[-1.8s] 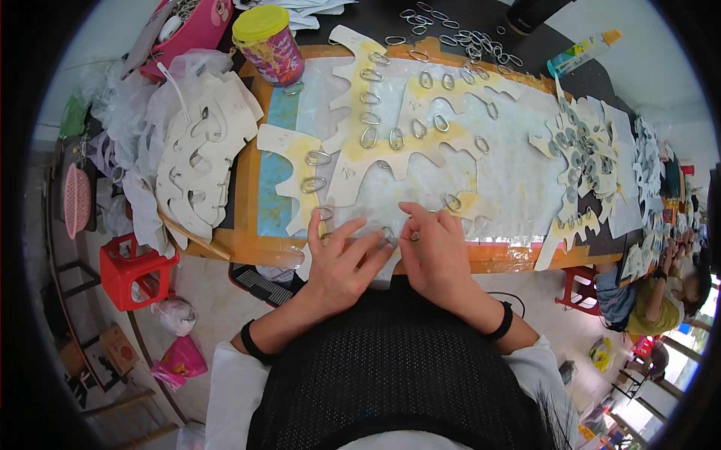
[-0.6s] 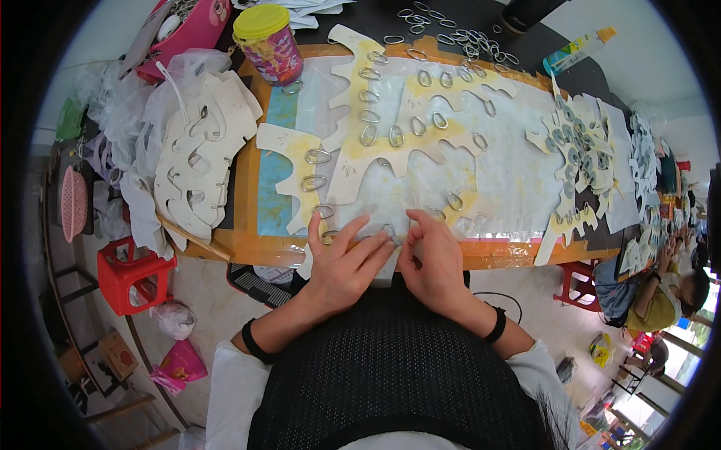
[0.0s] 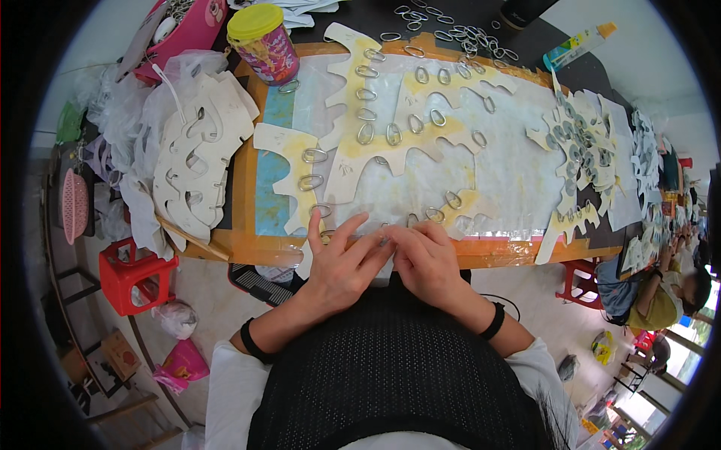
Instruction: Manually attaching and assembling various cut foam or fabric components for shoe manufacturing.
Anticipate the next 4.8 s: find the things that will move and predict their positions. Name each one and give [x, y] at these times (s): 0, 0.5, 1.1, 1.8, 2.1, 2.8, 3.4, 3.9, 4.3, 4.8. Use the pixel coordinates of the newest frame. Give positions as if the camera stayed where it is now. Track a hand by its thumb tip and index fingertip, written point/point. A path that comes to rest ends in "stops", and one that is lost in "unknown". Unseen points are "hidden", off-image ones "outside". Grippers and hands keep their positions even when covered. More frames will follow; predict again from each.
cream notched shoe piece with metal rings: [420, 233] [418, 233] [418, 232] [417, 234] [415, 234] [418, 240] [419, 237] [421, 250] [417, 261] [405, 249]
left hand: [378, 255]/[390, 244] [367, 250]/[382, 235] [369, 241]/[369, 232] [370, 244]/[379, 236] [365, 255]/[377, 242] [364, 271]/[377, 249] [368, 267]/[384, 247] [379, 249]/[380, 241] [372, 247]/[380, 245] [344, 235]/[364, 241]
right hand: [402, 250]/[388, 227] [409, 251]/[400, 222] [405, 245]/[399, 218] [401, 247]/[395, 232] [406, 250]/[396, 237] [399, 269]/[403, 257] [402, 230]/[399, 211] [396, 248]/[395, 223] [393, 249]/[393, 246] [394, 234]/[390, 234]

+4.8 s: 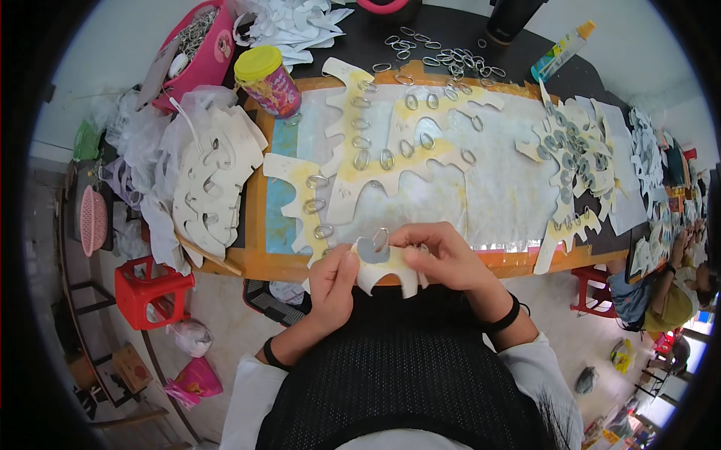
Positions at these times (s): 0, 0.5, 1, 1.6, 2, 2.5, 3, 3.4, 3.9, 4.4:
cream notched shoe piece with metal rings: [406, 265] [413, 264] [398, 239] [394, 226] [384, 230] [383, 232] [382, 229] [380, 225] [380, 226] [402, 237]
left hand: [348, 253]/[368, 259] [298, 244]/[345, 242] [365, 213]/[372, 214] [371, 219]/[371, 213] [358, 221]/[354, 204] [357, 221]/[350, 205] [357, 218]/[350, 206] [356, 220]/[350, 209] [355, 223]/[349, 210] [347, 260]/[355, 212]
right hand: [394, 252]/[391, 251] [405, 250]/[411, 253] [395, 212]/[399, 224] [420, 184]/[403, 185] [426, 231]/[426, 214] [443, 249]/[438, 241] [410, 218]/[405, 194] [386, 214]/[384, 192] [384, 219]/[391, 197] [404, 231]/[403, 224]

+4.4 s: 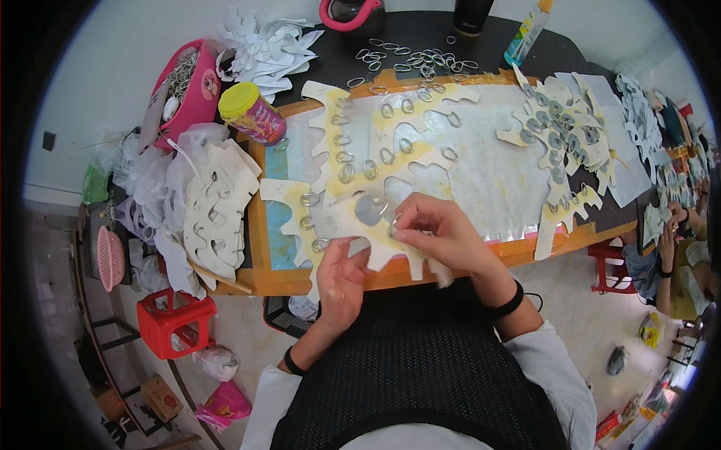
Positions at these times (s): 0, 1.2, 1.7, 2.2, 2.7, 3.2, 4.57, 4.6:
cream notched shoe piece with metal rings: [400, 242] [416, 250] [417, 250] [417, 252] [420, 253] stops
left hand: [348, 269]/[354, 224] [395, 252]/[406, 243] [397, 255]/[404, 250] [396, 259]/[407, 253] [400, 256]/[407, 251] [404, 262]/[412, 258] [406, 262]/[416, 253] [405, 262]/[416, 252]
right hand: [402, 236]/[401, 230] [424, 258]/[413, 250] [430, 252]/[419, 243] [431, 254]/[420, 240] [440, 259]/[428, 247] [429, 254]/[416, 242] [447, 259]/[435, 246] [447, 259]/[435, 245]

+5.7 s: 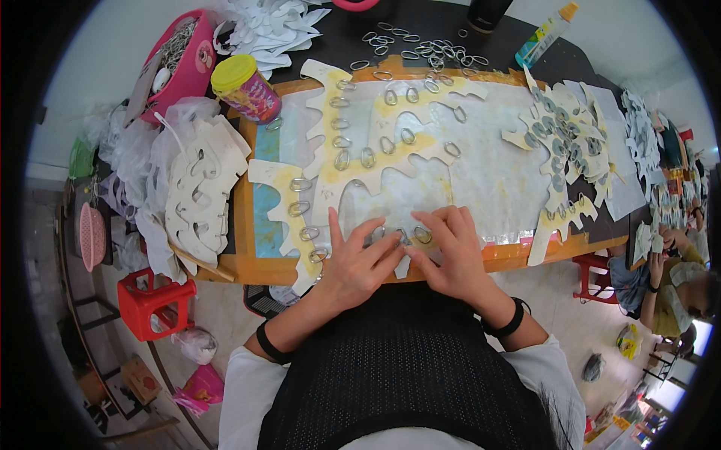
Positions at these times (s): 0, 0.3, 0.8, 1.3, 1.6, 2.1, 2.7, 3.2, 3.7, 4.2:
left hand: [391, 256]/[401, 247] [391, 257]/[400, 247] [393, 257]/[407, 246] [391, 257]/[406, 245] [389, 258]/[400, 246] [386, 254]/[391, 247] [385, 253]/[387, 247] [388, 256]/[396, 245] [392, 267]/[398, 254] [396, 273]/[399, 253]
right hand: [419, 243]/[425, 228] [415, 245]/[421, 238] [424, 244]/[424, 232] [427, 254]/[419, 238] [423, 254]/[422, 237] [420, 253]/[422, 237] [428, 253]/[427, 234] [421, 258]/[412, 239] [432, 257]/[422, 247] [424, 251]/[431, 241]

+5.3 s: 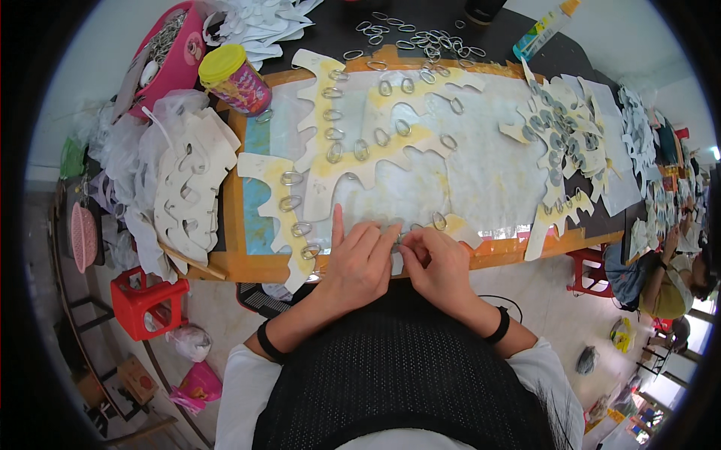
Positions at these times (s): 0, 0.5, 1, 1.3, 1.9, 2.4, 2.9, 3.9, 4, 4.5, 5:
left hand: [389, 248]/[398, 221] [388, 248]/[401, 222] [388, 258]/[402, 242] [386, 260]/[402, 243] [389, 261]/[402, 244] [385, 251]/[385, 233] [382, 242]/[383, 219] [391, 240]/[389, 219] [390, 242]/[388, 222] [396, 255]/[398, 222] [398, 241]/[398, 231]
right hand: [405, 246]/[412, 241] [412, 238]/[420, 235] [430, 250]/[440, 232] [419, 252]/[414, 238] [422, 256]/[418, 232] [413, 246]/[412, 223] [415, 240]/[413, 228] [409, 246]/[406, 230] [410, 248]/[407, 233] stops

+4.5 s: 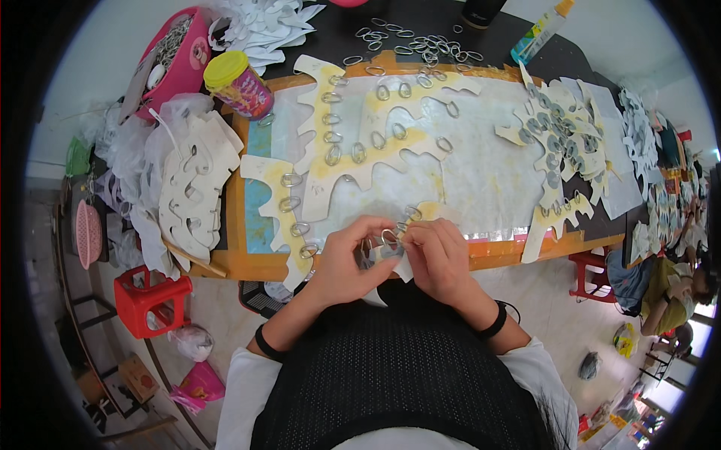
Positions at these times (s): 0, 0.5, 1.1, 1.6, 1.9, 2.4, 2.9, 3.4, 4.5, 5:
cream notched shoe piece with metal rings: [404, 247] [408, 241] [412, 251] [410, 240] [410, 240] [412, 240] [411, 239] [415, 242] [414, 253] [385, 237]
left hand: [395, 256]/[397, 223] [397, 242]/[397, 233] [402, 256]/[400, 247] [396, 245]/[390, 230] [401, 248]/[398, 228] [398, 256]/[396, 243] [398, 254]/[396, 240] [370, 271]/[371, 226] [401, 253]/[397, 237] [383, 224]/[382, 225]
right hand: [408, 241]/[412, 233] [410, 246]/[410, 236] [418, 238]/[419, 228] [406, 251]/[414, 232] [408, 252]/[413, 244] [415, 241]/[424, 239] [410, 235]/[420, 233] [412, 245]/[427, 245] [411, 250]/[428, 239] [416, 245]/[426, 211]

